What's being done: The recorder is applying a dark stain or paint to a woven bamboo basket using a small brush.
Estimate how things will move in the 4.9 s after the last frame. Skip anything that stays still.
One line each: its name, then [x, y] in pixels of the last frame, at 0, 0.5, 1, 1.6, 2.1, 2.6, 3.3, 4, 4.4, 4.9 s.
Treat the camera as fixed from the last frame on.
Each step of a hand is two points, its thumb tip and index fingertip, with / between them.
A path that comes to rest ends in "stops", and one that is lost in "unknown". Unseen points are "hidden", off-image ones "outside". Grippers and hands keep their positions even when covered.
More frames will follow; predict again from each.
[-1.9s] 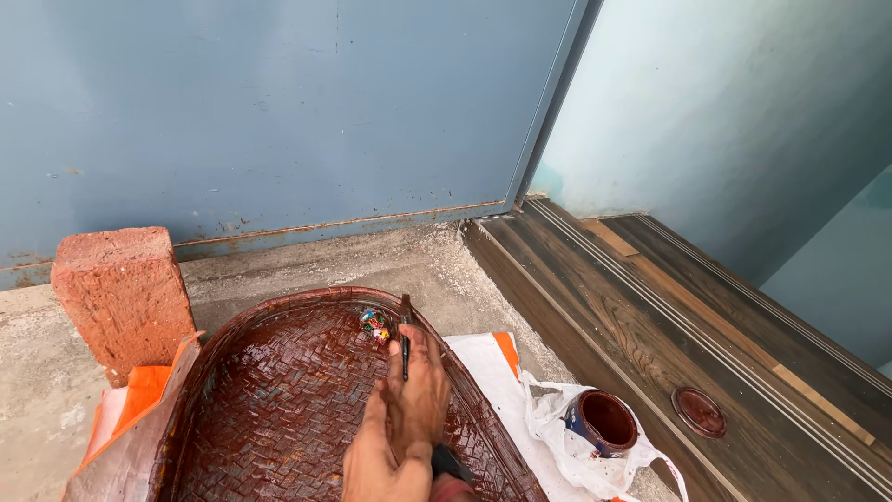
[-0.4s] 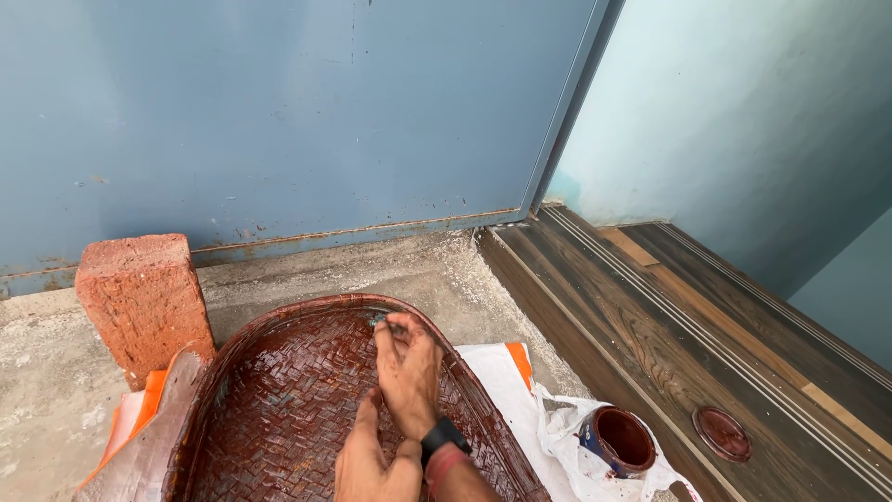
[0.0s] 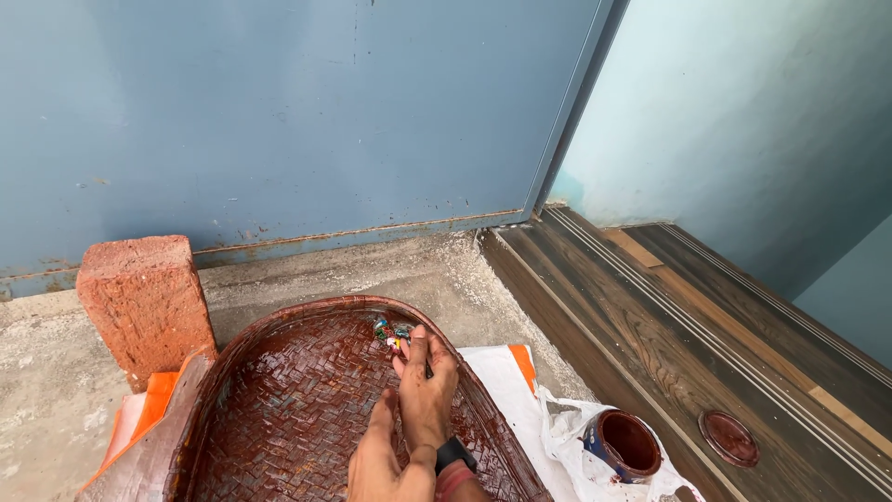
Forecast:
small black-handled paintbrush: [418, 340] [404, 332] [389, 328] [385, 335] [383, 347] [367, 342] [334, 352] [388, 381] [483, 394] [628, 421]
left hand: [416, 450]/[380, 391] [422, 448]/[384, 385] [411, 446]/[380, 384] [413, 457]/[385, 396] [411, 461]/[379, 401] [382, 475]/[344, 425] unknown
right hand: [420, 330]/[410, 332] [415, 320]/[413, 321] [407, 321]/[399, 318] [391, 330]/[389, 329] [378, 353]/[377, 348] [364, 344]/[360, 341] [329, 363]/[324, 357] [388, 383]/[387, 376] [483, 396]/[486, 387] [638, 420]/[646, 411]

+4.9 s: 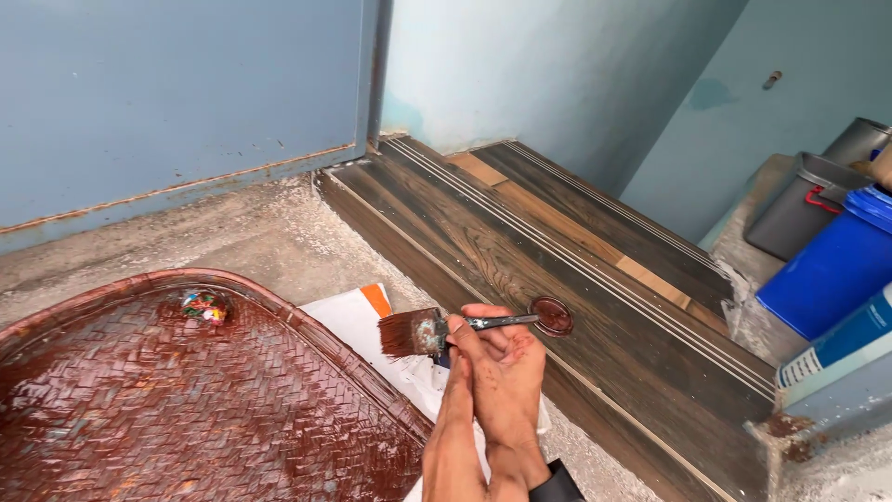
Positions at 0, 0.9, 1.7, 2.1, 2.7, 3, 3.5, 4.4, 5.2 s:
small black-handled paintbrush: [446, 329] [540, 317] [529, 323] [503, 310] [505, 324] [527, 325] [538, 316] [509, 320] [555, 324]
left hand: [489, 448]/[447, 364] [580, 455]/[536, 367] [573, 437]/[525, 359] [549, 411]/[493, 351] [552, 423]/[501, 360] [577, 425]/[526, 349] [582, 421]/[533, 342] [566, 418]/[508, 343] [601, 445]/[560, 358]
right hand: [453, 326]/[463, 316] [548, 305]/[556, 303] [532, 309]/[537, 309] [496, 310]/[501, 306] [496, 326]/[507, 325] [527, 310]/[533, 314] [536, 303]/[547, 306] [510, 307]/[518, 309] [563, 309]/[563, 320]

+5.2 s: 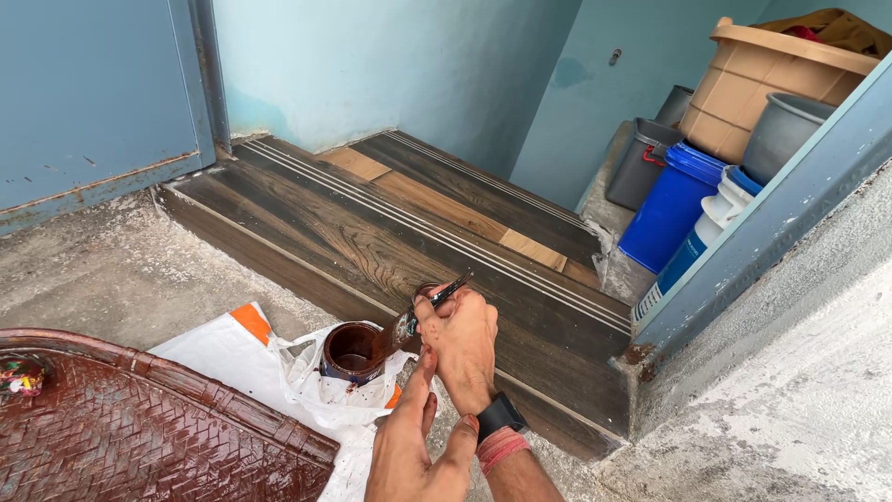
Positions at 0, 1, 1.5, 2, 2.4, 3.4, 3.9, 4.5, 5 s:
small black-handled paintbrush: [415, 315] [405, 312] [401, 323] [411, 322] [405, 302] [68, 402] outside outside outside
left hand: [464, 426]/[423, 348] [438, 424]/[396, 348] [440, 421]/[400, 350] [475, 399]/[420, 342] [456, 370]/[404, 320] [154, 429]/[70, 386] outside outside outside
right hand: [420, 299]/[424, 308] [410, 293]/[418, 303] [405, 304]/[415, 307] [418, 305]/[427, 313] [416, 285]/[425, 294] [88, 372]/[117, 379] outside outside outside

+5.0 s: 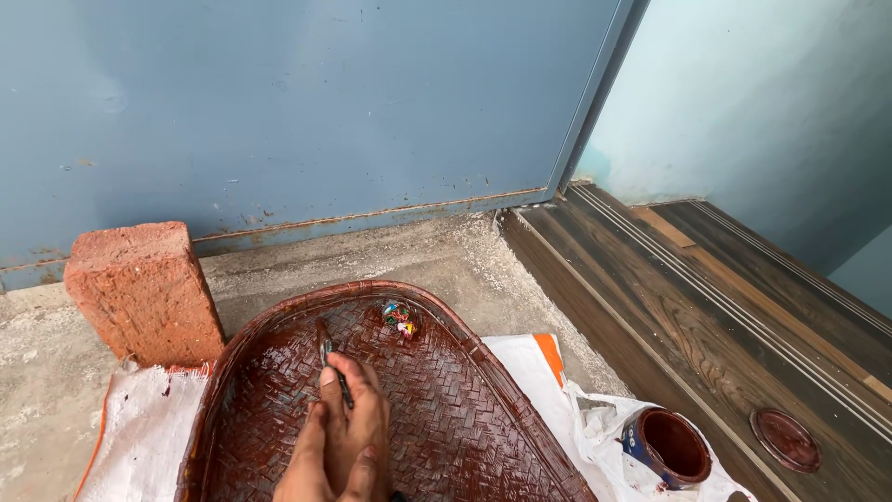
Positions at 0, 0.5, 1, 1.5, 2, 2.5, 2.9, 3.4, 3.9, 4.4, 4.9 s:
small black-handled paintbrush: [328, 357] [343, 344] [347, 346] [303, 368] [332, 345] [379, 339] [359, 337] [289, 384] [315, 357] [378, 336] [368, 333]
left hand: [367, 457]/[305, 405] [337, 451]/[290, 404] [369, 447]/[325, 397] [356, 445]/[316, 403] [362, 452]/[322, 400] [366, 451]/[323, 407] [368, 451]/[326, 406] [355, 457]/[312, 416] [348, 455]/[311, 418] [355, 451]/[316, 409] [365, 451]/[325, 409]
right hand: [330, 372]/[331, 361] [332, 363]/[342, 344] [350, 367]/[337, 363] [322, 371]/[311, 372] [345, 363]/[337, 360] [367, 350]/[364, 350] [363, 352]/[359, 348] [307, 377]/[294, 382] [320, 365]/[310, 362] [365, 356]/[357, 346] [360, 352]/[352, 350]

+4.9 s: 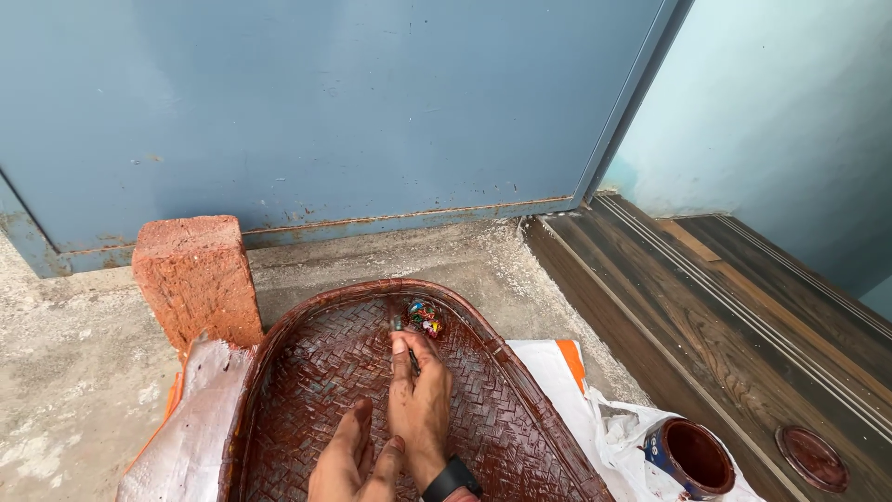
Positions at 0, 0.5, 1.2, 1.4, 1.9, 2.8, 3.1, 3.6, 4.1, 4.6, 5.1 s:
small black-handled paintbrush: [399, 330] [392, 346] [400, 358] [407, 362] [481, 333] [483, 353] [506, 374] [525, 373] [533, 373] [385, 385] [332, 396]
left hand: [393, 443]/[354, 401] [391, 448]/[356, 404] [418, 457]/[388, 418] [427, 458]/[402, 419] [466, 463]/[438, 417] [483, 462]/[442, 415] [483, 479]/[450, 425] [495, 477]/[463, 423] [499, 484]/[470, 427] [437, 473]/[382, 417] [386, 469]/[340, 423]
right hand: [391, 348]/[382, 346] [391, 355]/[378, 355] [416, 356]/[408, 360] [417, 367]/[404, 366] [484, 354]/[470, 350] [484, 364]/[477, 359] [504, 389]/[495, 381] [526, 391]/[516, 382] [530, 390]/[522, 382] [405, 383]/[399, 380] [353, 385]/[364, 386]

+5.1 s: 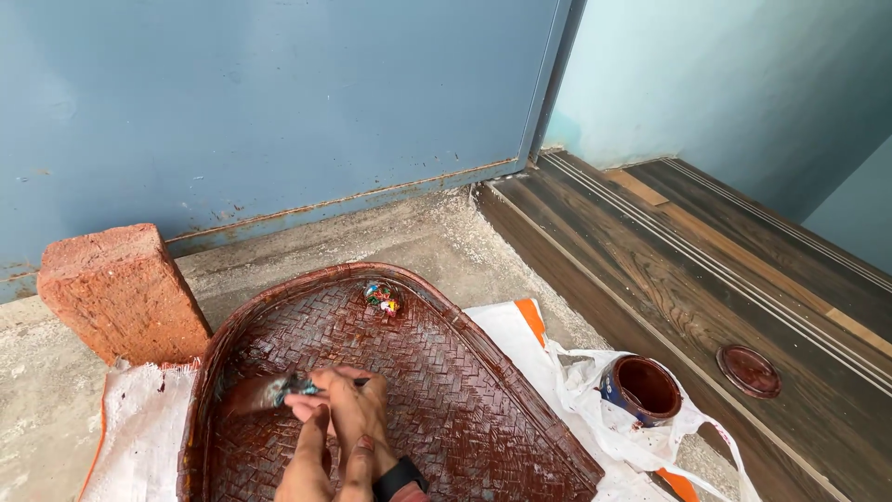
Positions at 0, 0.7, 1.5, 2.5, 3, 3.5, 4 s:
small black-handled paintbrush: [297, 388] [278, 393] [295, 391] [268, 389] [268, 410] [282, 357] [262, 390]
left hand: [362, 448]/[310, 412] [361, 428]/[306, 397] [357, 448]/[309, 415] [356, 408]/[315, 403] [354, 406]/[327, 412] [385, 416]/[346, 387] [357, 428]/[318, 399]
right hand: [315, 373]/[330, 372] [281, 398]/[289, 400] [326, 386]/[320, 391] [330, 374]/[315, 376] [336, 382]/[310, 384] [326, 361]/[319, 360] [309, 367]/[298, 374]

